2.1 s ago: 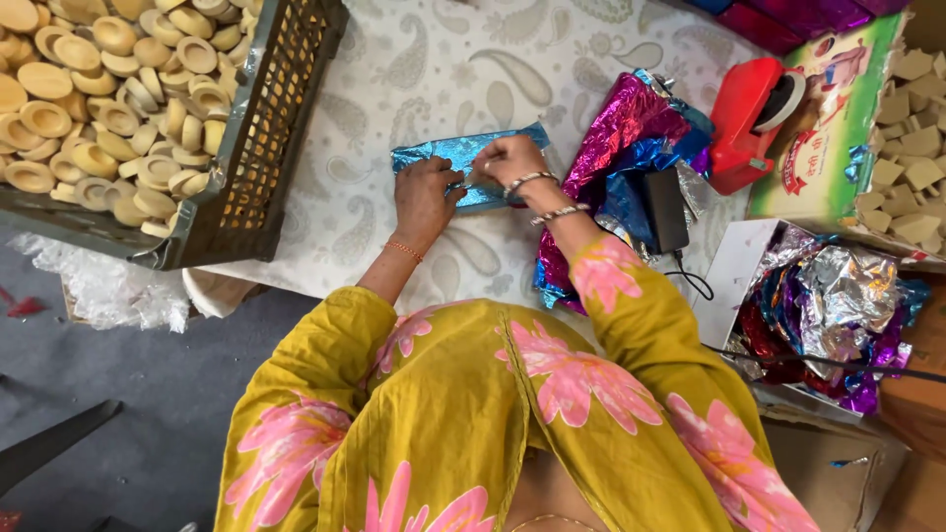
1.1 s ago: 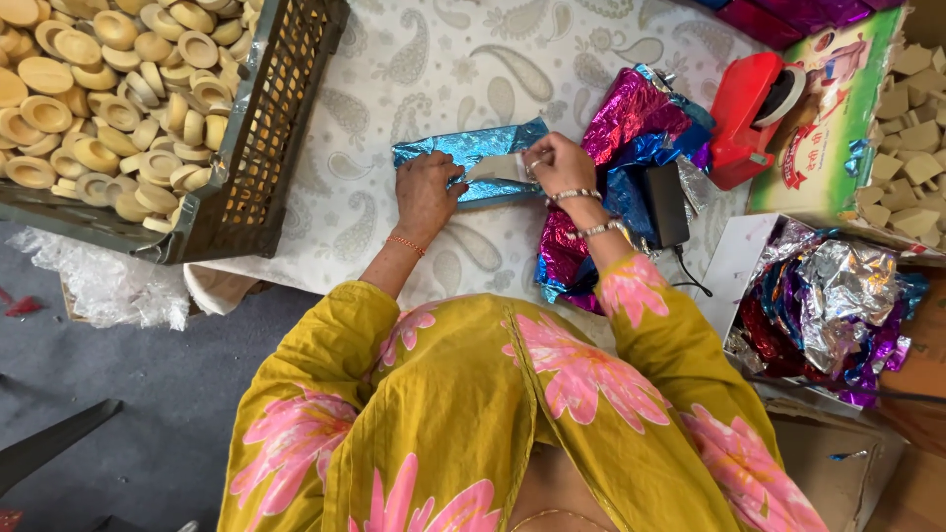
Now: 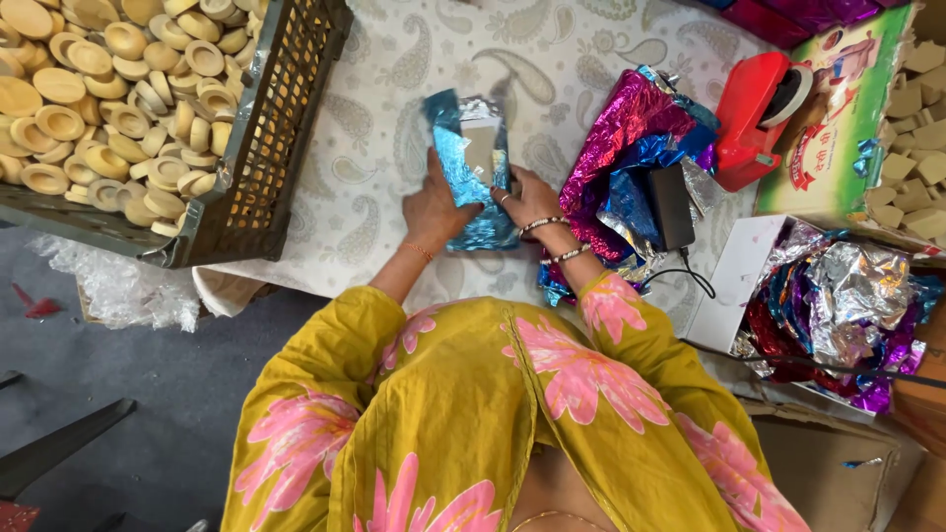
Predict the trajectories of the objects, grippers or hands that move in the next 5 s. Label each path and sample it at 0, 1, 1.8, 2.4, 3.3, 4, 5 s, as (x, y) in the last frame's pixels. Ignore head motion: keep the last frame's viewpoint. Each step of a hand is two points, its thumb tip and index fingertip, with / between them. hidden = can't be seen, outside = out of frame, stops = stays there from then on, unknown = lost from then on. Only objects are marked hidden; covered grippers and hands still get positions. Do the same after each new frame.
box wrapped in light blue foil: (473, 170) (479, 169) (487, 158) (492, 153) stops
left hand: (477, 208)/(427, 148) (459, 193)/(480, 134) (482, 204)/(472, 142) stops
right hand: (492, 193)/(503, 169) (490, 215)/(490, 145) (521, 193)/(521, 149) (783, 158)/(792, 150) (768, 155)/(769, 158) (776, 168)/(778, 162) (766, 173)/(761, 178)

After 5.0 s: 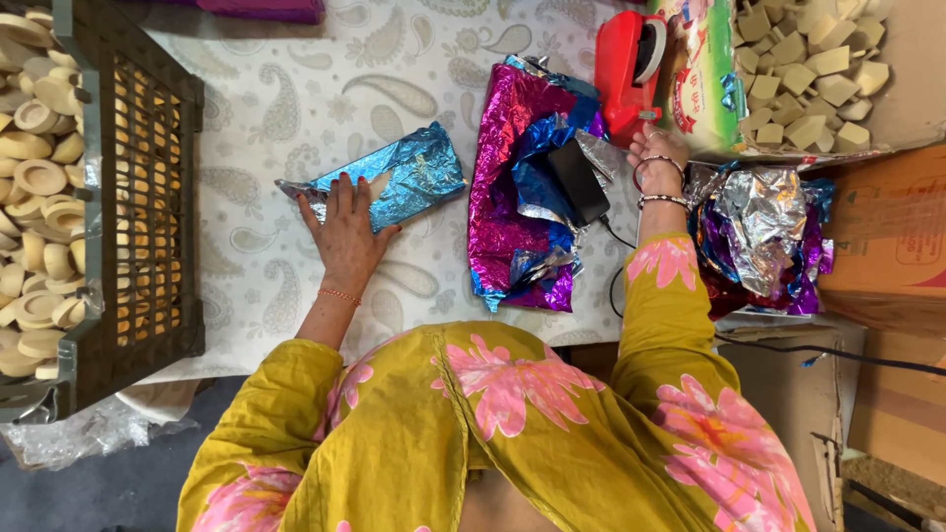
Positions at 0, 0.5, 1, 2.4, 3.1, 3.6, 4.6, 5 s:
left hand: (395, 232)/(359, 179) (396, 229)/(359, 180) (397, 229)/(359, 181) (395, 230)/(355, 183) (378, 244)/(325, 191) (377, 245)/(329, 203) (377, 244)/(334, 191) (376, 244)/(338, 201)
right hand: (649, 121)/(647, 127) (646, 115)/(644, 121) (635, 113)/(633, 122) (417, 173)/(437, 178) (395, 226)/(375, 199) (395, 225)/(379, 200) (394, 225)/(376, 200) (401, 218)/(389, 199)

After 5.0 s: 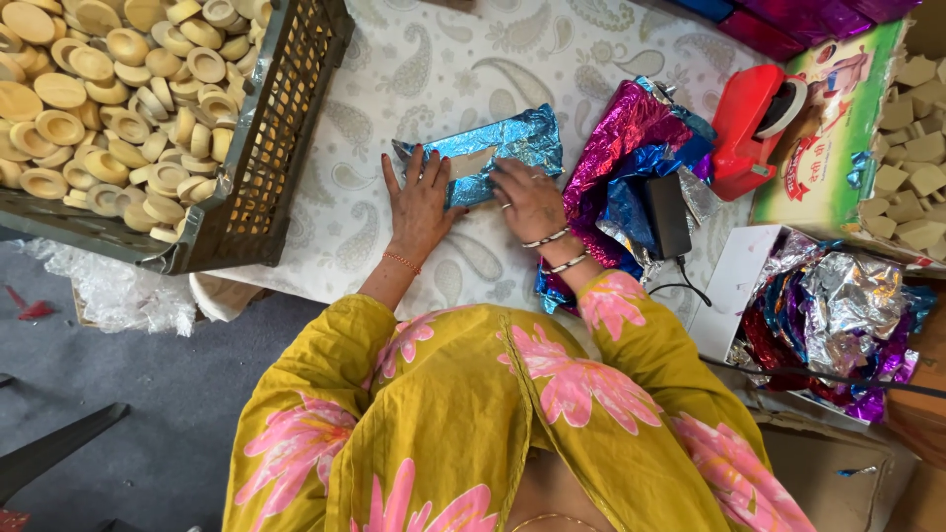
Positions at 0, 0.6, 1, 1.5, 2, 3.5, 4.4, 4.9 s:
right hand: (496, 195)/(491, 173) (771, 157)/(771, 154) (766, 157)/(767, 165) (775, 162)/(775, 159) (755, 180)/(764, 180) (743, 171)/(737, 176) (452, 148)/(461, 156) (453, 154)/(473, 160)

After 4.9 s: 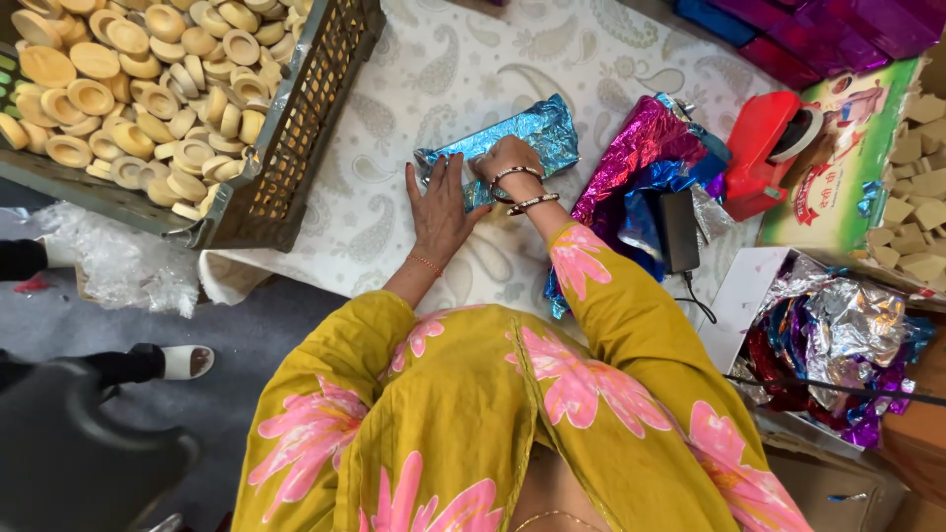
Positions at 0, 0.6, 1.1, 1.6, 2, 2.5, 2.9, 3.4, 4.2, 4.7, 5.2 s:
box wrapped in light blue foil: (501, 151) (511, 151) (510, 157) (519, 160) (508, 170) (545, 153) (547, 176) (534, 160) (541, 162) (542, 167) (548, 167)
left hand: (486, 209)/(456, 154) (481, 204)/(467, 173) (431, 191)/(422, 194) (497, 149)/(479, 136) (495, 178)/(467, 170) (512, 190)/(506, 134) (503, 182)/(513, 134) (506, 197)/(499, 137) (524, 152)/(506, 113) (535, 142)/(542, 118) (551, 142)/(552, 121)
right hand: (473, 161)/(493, 168) (524, 211)/(533, 202) (505, 216)/(501, 192) (529, 203)/(531, 191) (530, 203)/(532, 193) (574, 195)/(580, 153) (569, 184)/(585, 148) (558, 199)/(562, 158) (556, 194)/(586, 145) (558, 199)/(577, 143) (555, 195)/(577, 148)

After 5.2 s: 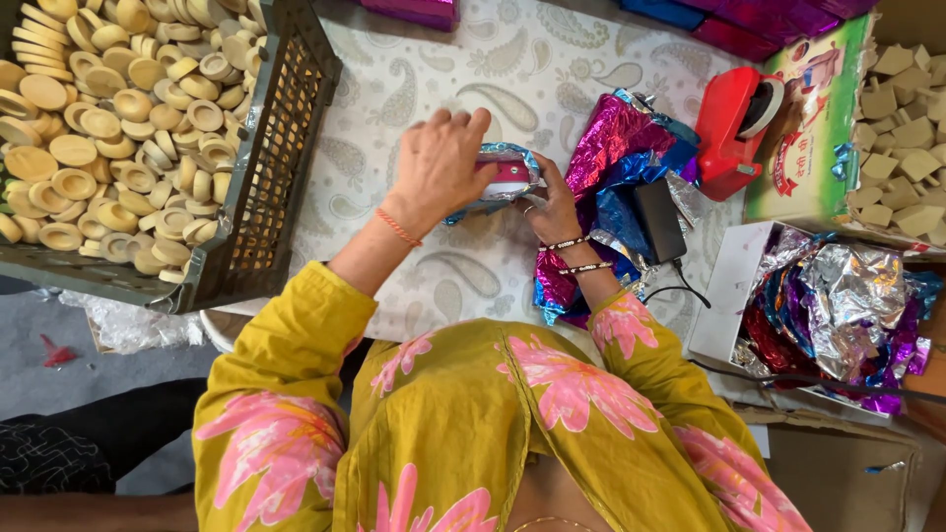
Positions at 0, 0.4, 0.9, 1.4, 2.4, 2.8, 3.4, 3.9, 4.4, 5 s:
box wrapped in light blue foil: (495, 179) (497, 179) (494, 178) (497, 178) (490, 180) (482, 175) (494, 183) (491, 181) (474, 193) (488, 193)
left hand: (486, 155)/(482, 135) (481, 126)/(480, 104) (552, 148)/(562, 124) (457, 187)/(456, 190) (461, 206)/(454, 184) (467, 201)/(453, 166) (479, 157)/(489, 154) (438, 192)/(437, 141) (463, 217)/(461, 172) (474, 220)/(462, 166)
right hand: (513, 204)/(523, 155) (516, 206)/(526, 154) (519, 202)/(524, 156) (518, 205)/(522, 160) (524, 204)/(521, 171) (515, 204)/(515, 169) (513, 211)/(517, 161) (528, 211)/(534, 156) (438, 216)/(457, 185) (571, 152)/(571, 138)

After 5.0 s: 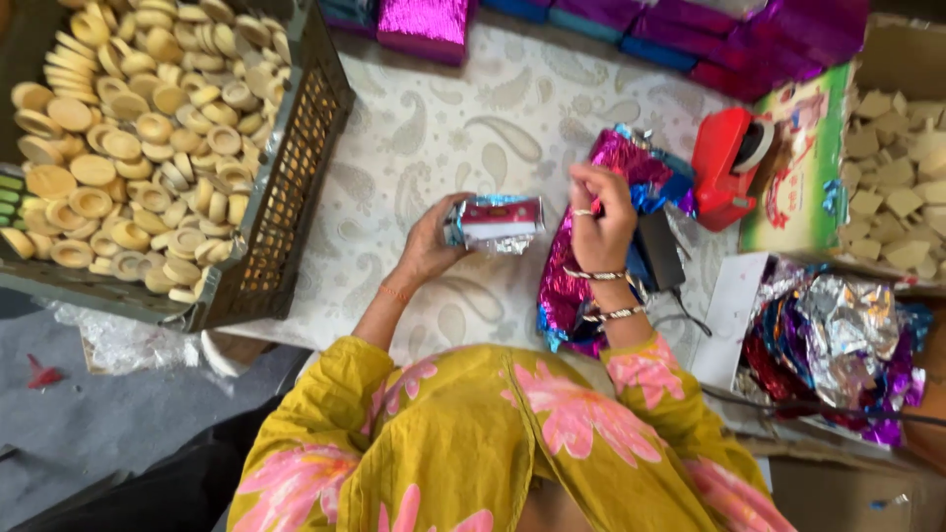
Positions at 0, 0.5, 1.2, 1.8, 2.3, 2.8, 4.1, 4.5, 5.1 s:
box wrapped in light blue foil: (495, 222) (497, 207) (506, 200) (502, 202) (509, 199) (518, 216) (505, 216) (503, 222) (484, 215)
left hand: (481, 248)/(471, 196) (478, 235)/(466, 182) (476, 224)/(472, 198) (485, 216)/(473, 171) (488, 211)/(490, 181) (546, 252)/(532, 219) (479, 177)/(487, 169) (470, 249)/(462, 190) (470, 232)/(465, 189)
right hand: (576, 185)/(577, 173) (535, 238)/(540, 196) (541, 225)/(538, 196) (523, 218)/(534, 187) (528, 221)/(539, 176) (522, 236)/(540, 186) (520, 237)/(526, 195) (528, 237)/(539, 192) (471, 222)/(479, 212)

